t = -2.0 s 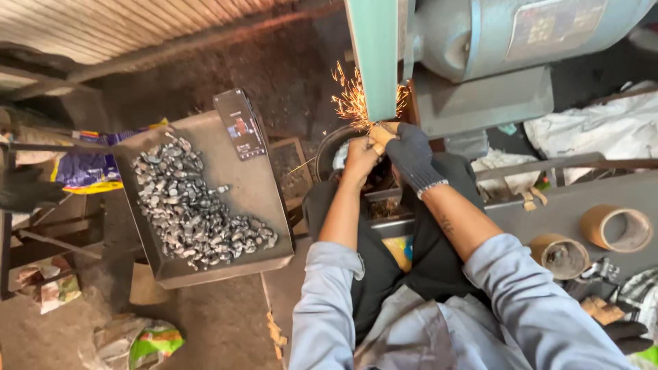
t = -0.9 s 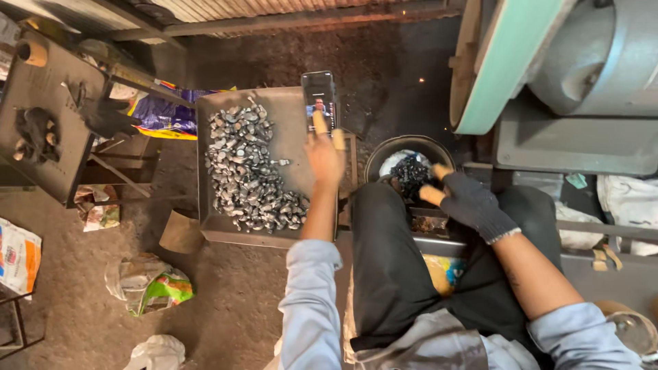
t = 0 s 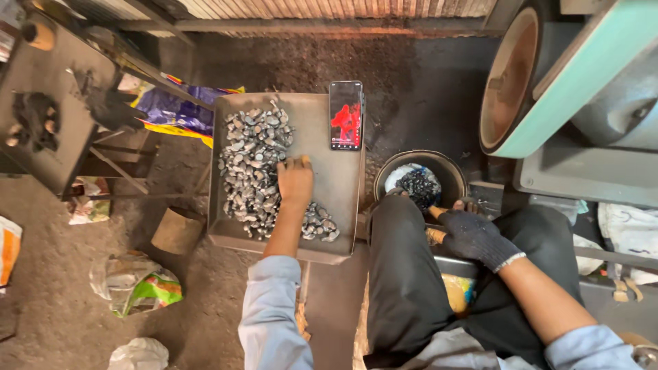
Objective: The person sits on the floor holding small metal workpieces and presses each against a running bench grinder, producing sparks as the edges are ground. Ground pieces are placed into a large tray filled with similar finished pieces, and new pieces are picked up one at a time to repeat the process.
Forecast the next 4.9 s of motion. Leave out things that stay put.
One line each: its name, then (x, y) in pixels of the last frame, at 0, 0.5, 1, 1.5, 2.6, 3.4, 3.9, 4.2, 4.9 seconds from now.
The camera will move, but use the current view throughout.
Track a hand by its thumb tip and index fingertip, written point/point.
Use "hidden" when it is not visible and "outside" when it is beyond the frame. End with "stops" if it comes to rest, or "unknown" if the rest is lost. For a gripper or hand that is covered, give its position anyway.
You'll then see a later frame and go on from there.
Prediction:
small metal workpiece: (298, 160) (472, 210) (489, 165) (491, 201) (490, 163) (485, 159) hidden hidden hidden
small metal workpiece: hidden hidden hidden hidden hidden hidden hidden (300, 191) (442, 200)
left hand: (303, 165)/(300, 154) (458, 209)/(465, 204) (471, 165)/(475, 168) (470, 208)/(468, 200) (483, 180)/(478, 180) (462, 143)/(459, 131) (310, 198)/(310, 196) (303, 197)/(306, 192) (428, 194)/(428, 191)
right hand: (436, 233)/(433, 211) (464, 209)/(455, 202) (460, 173)/(461, 169) (486, 210)/(505, 183) (484, 169)/(476, 178) (466, 170)/(458, 157) (441, 218)/(445, 197) (430, 234)/(433, 213) (461, 216)/(459, 188)

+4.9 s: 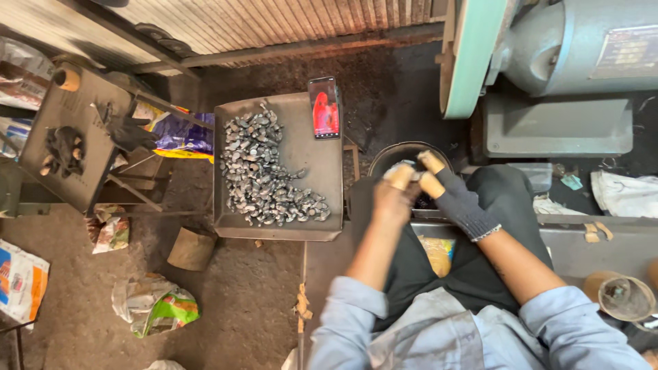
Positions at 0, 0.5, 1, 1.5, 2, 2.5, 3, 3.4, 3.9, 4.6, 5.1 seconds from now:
small metal workpiece: (414, 171) (450, 134) (446, 158) (435, 133) (448, 152) (448, 138) (436, 133) hidden hidden hidden hidden
small metal workpiece: (298, 175) (298, 175) (298, 175) (298, 175) (298, 175) (298, 175) (298, 175) (298, 175) (421, 160) (444, 136) (451, 161)
left hand: (403, 169)/(404, 168) (448, 147)/(454, 150) (438, 176)/(440, 176) (429, 139)/(425, 131) (451, 174)/(450, 168) (448, 155)/(443, 149) (427, 126)/(425, 120) (364, 169)/(356, 149) (421, 172)/(430, 176) (435, 145)/(440, 147) (455, 176)/(448, 159)
right hand: (428, 178)/(426, 156) (446, 151)/(441, 145) (450, 167)/(454, 158) (438, 147)/(430, 142) (448, 158)/(448, 153) (443, 141)/(450, 136) (438, 144)/(429, 140) (423, 171)/(431, 155) (429, 167)/(415, 165) (431, 149)/(430, 145) (449, 159)/(447, 160)

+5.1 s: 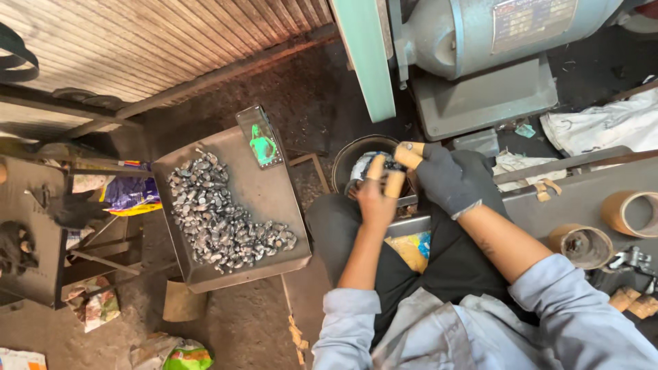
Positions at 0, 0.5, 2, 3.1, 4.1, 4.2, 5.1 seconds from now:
small metal workpiece: (392, 161) (357, 129) (370, 128) hidden hidden hidden hidden
small metal workpiece: hidden hidden hidden (401, 155) (390, 155) (383, 136) (385, 130)
left hand: (403, 172)/(392, 157) (358, 137)/(360, 129) (362, 123)/(359, 113) (405, 173)/(407, 188) (402, 166)/(387, 148) (382, 144)/(374, 131) (398, 144)/(397, 142)
right hand: (392, 156)/(391, 157) (364, 165)/(362, 140) (368, 148)/(360, 132) (407, 167)/(389, 161) (397, 147)/(387, 155) (383, 140)/(374, 144) (383, 134)/(387, 135)

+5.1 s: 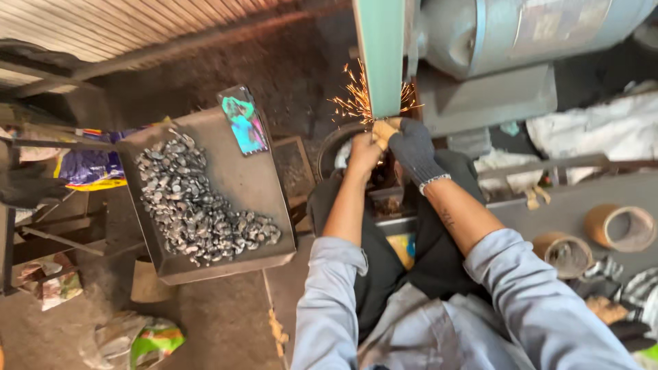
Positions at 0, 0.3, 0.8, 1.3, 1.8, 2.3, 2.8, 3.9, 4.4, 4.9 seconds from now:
small metal workpiece: hidden hidden hidden hidden (328, 170) (386, 125) (391, 155) (385, 141) (386, 122) (374, 120)
left hand: (391, 137)/(390, 134) (387, 141)/(381, 133) (360, 110)/(357, 102) (252, 216)/(254, 208) (321, 184)/(314, 174) (383, 139)/(390, 148) (384, 167)/(387, 167) (400, 159)/(398, 155) (392, 137)/(387, 128) (362, 113)/(360, 104)
right hand: (379, 128)/(382, 129) (380, 134)/(386, 127) (365, 133)/(357, 126) (359, 188)/(361, 163) (356, 194)/(352, 174) (382, 150)/(376, 141) (386, 179)/(387, 143) (387, 151)/(382, 152) (379, 132)/(387, 123) (375, 132)/(366, 124)

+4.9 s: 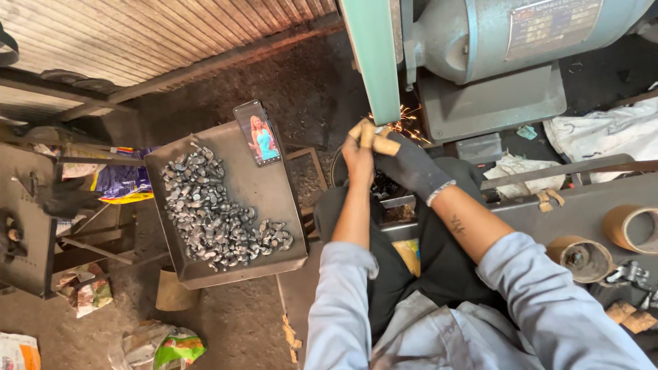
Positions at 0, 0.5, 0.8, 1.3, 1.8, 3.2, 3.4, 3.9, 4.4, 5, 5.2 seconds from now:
small metal workpiece: hidden hidden (270, 190) (404, 182) (388, 134) (392, 131) (386, 129) (389, 140) (365, 128) hidden hidden
small metal workpiece: hidden hidden hidden hidden hidden hidden hidden hidden hidden (305, 189) (378, 165)
left hand: (368, 123)/(366, 115) (282, 208)/(279, 209) (290, 203)/(279, 182) (413, 192)/(418, 197) (375, 142)/(377, 136) (401, 153)/(398, 145) (399, 147)/(399, 146) (385, 153)/(387, 142) (350, 130)/(348, 119) (299, 190)/(296, 184) (374, 180)/(378, 173)
right hand: (380, 142)/(371, 134) (372, 188)/(376, 168) (354, 200)/(354, 176) (408, 191)/(391, 185) (376, 145)/(373, 140) (392, 145)/(388, 147) (385, 138)/(385, 142) (390, 142)/(381, 142) (362, 159)/(352, 142) (353, 199)/(353, 181) (383, 174)/(375, 166)

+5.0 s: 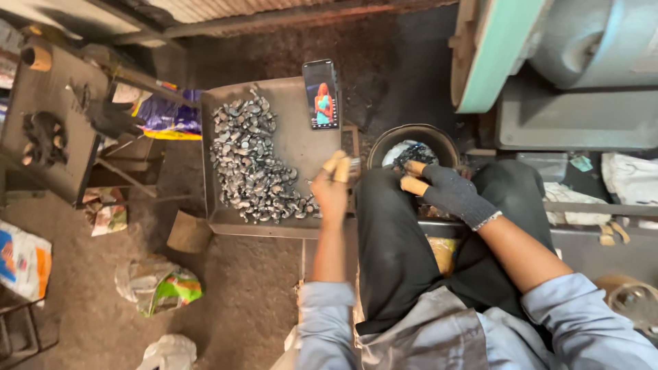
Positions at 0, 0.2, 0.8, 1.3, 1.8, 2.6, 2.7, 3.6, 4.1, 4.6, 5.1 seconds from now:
small metal workpiece: (353, 164) (437, 157) (452, 128) (457, 153) (438, 122) (454, 128) (456, 124) hidden hidden hidden hidden
small metal workpiece: hidden hidden hidden hidden hidden hidden hidden hidden (414, 157) (464, 127) (456, 155)
left hand: (346, 164)/(345, 157) (428, 171)/(434, 165) (449, 128)/(451, 128) (453, 166)/(448, 152) (417, 120)/(421, 109) (457, 147)/(455, 142) (455, 147)/(450, 140) (392, 155)/(376, 134) (406, 165)/(400, 151) (455, 145)/(464, 145) (451, 171)/(451, 170)
right hand: (405, 185)/(406, 167) (443, 167)/(434, 157) (437, 135)/(438, 134) (452, 167)/(462, 153) (425, 143)/(420, 136) (456, 128)/(460, 121) (450, 133)/(460, 128) (435, 159)/(445, 143) (422, 170)/(419, 155) (454, 154)/(451, 145) (450, 183)/(455, 148)

